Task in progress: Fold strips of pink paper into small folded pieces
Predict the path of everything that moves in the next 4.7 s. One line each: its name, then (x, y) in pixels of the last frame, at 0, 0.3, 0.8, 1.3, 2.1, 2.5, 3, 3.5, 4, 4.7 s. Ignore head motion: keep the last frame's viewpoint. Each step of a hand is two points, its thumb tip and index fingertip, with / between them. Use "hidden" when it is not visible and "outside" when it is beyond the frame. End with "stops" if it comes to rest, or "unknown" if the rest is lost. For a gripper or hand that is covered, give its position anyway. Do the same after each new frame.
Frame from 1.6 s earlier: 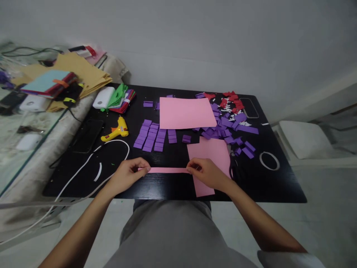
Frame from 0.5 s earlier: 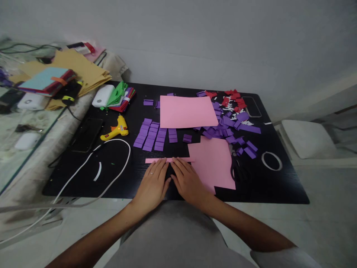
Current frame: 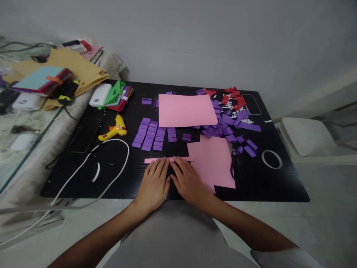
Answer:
pink paper strip: (170, 159) (170, 160) (169, 159) (169, 160) (169, 160) (168, 160) (167, 159) (165, 162) (167, 154) (181, 147)
left hand: (168, 176)/(170, 160) (173, 175)/(171, 158) (171, 176)/(166, 158) (156, 176)/(150, 158) (156, 176)/(149, 160) (156, 176)/(148, 159) (155, 175)/(149, 159) (145, 167)/(144, 160) (154, 152)/(156, 146) (183, 143)/(177, 143)
right hand: (173, 175)/(169, 161) (179, 176)/(180, 158) (179, 174)/(182, 158) (179, 174)/(182, 158) (168, 176)/(169, 160) (183, 172)/(183, 158) (184, 168)/(183, 157) (170, 162)/(165, 160) (168, 160)/(167, 151) (178, 148)/(181, 144)

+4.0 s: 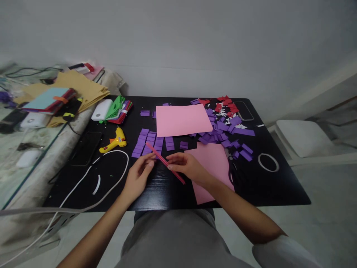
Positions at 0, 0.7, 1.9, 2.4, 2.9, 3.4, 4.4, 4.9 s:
pink paper strip: (166, 163) (178, 155) stops
left hand: (153, 162)/(155, 155) (180, 152)/(175, 152) stops
right hand: (167, 168)/(165, 160) (176, 156)/(179, 152) (180, 151)/(179, 148) (179, 153)/(180, 150) stops

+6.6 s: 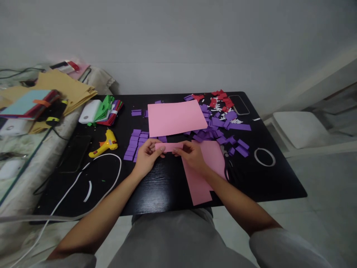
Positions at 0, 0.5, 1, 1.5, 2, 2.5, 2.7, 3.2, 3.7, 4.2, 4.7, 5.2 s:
pink paper strip: (168, 147) (170, 148) (170, 147) (170, 147) (171, 147) (175, 141) (171, 146) (171, 146) (172, 144) (173, 142) (165, 153) (172, 167)
left hand: (166, 147)/(161, 144) (166, 145)/(163, 147) (166, 145)/(163, 146) (166, 145)/(163, 146) (166, 145)/(163, 147) (154, 138)/(154, 140) (162, 143)/(161, 143) (163, 144)/(160, 146) (165, 145)/(163, 148) (164, 143)/(162, 147) (159, 141)/(157, 146) (170, 154)/(168, 156)
right hand: (173, 149)/(175, 149) (176, 146)/(176, 144) (177, 144)/(176, 144) (177, 144)/(175, 144) (177, 144)/(176, 143) (183, 139)/(182, 139) (179, 143)/(178, 143) (178, 143)/(178, 143) (180, 141)/(180, 142) (181, 140)/(181, 141) (169, 163)/(170, 160) (170, 155)/(172, 156)

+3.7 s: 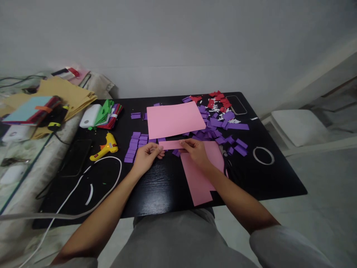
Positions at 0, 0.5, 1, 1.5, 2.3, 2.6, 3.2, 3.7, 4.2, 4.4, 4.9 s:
pink paper strip: (172, 145) (173, 143) (165, 154) (172, 168) (166, 170) (168, 169) (170, 165) (170, 165) (166, 165) (166, 165) (169, 159)
left hand: (165, 147)/(162, 149) (163, 145)/(162, 148) (158, 143)/(157, 147) (170, 155)/(168, 158) (167, 155)/(165, 157) (169, 155)/(167, 157) (166, 152)/(164, 154) (166, 150)/(166, 153) (166, 149)/(164, 151) (166, 149)/(165, 152) (167, 154)/(165, 150)
right hand: (179, 142)/(179, 143) (180, 141)/(180, 142) (169, 164)/(170, 161) (170, 156)/(172, 157) (173, 157)/(176, 157) (169, 157)/(172, 156) (172, 157)/(171, 150) (173, 157)/(170, 151) (171, 159)/(169, 151) (171, 157)/(169, 151) (172, 155)/(172, 146)

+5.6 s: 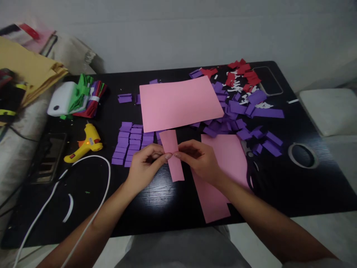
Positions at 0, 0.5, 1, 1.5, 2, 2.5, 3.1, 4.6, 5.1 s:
pink paper strip: (172, 155) (171, 154) (171, 154) (172, 167) (171, 169) (174, 169) (173, 170) (166, 150) (173, 147)
left hand: (171, 155)/(167, 155) (171, 153)/(164, 153) (171, 153)/(164, 152) (163, 152)/(169, 153) (166, 153)/(168, 147) (167, 155)/(168, 148) (167, 156)/(169, 146) (158, 146)/(154, 137) (160, 146)/(151, 139)
right hand: (173, 155)/(176, 150) (172, 159)/(175, 149) (172, 158)/(175, 150) (179, 151)/(176, 150) (178, 154)/(175, 147) (185, 146)/(181, 145) (175, 156)/(174, 148) (178, 151)/(175, 146) (171, 163)/(172, 146)

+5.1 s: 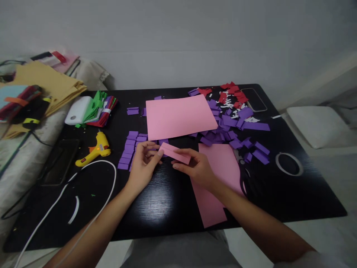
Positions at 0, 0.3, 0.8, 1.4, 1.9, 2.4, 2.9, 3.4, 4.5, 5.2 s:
pink paper strip: (175, 153) (169, 154) (166, 153) (171, 147) (172, 148) (174, 149) (175, 150) (173, 149) (174, 150) (174, 154)
left hand: (164, 152)/(156, 146) (161, 151)/(152, 142) (165, 152)/(158, 148) (173, 161)/(172, 164) (173, 162)/(171, 167) (171, 162)/(170, 167) (173, 162)/(171, 167) (174, 164)/(170, 166) (172, 161)/(170, 157) (171, 162)/(167, 156)
right hand: (173, 167)/(174, 152) (172, 171)/(169, 155) (171, 169)/(172, 160) (173, 165)/(176, 161) (173, 164)/(175, 162) (173, 165)/(174, 165) (171, 167)/(173, 165) (173, 164)/(174, 165) (174, 164)/(171, 163) (173, 165)/(183, 154)

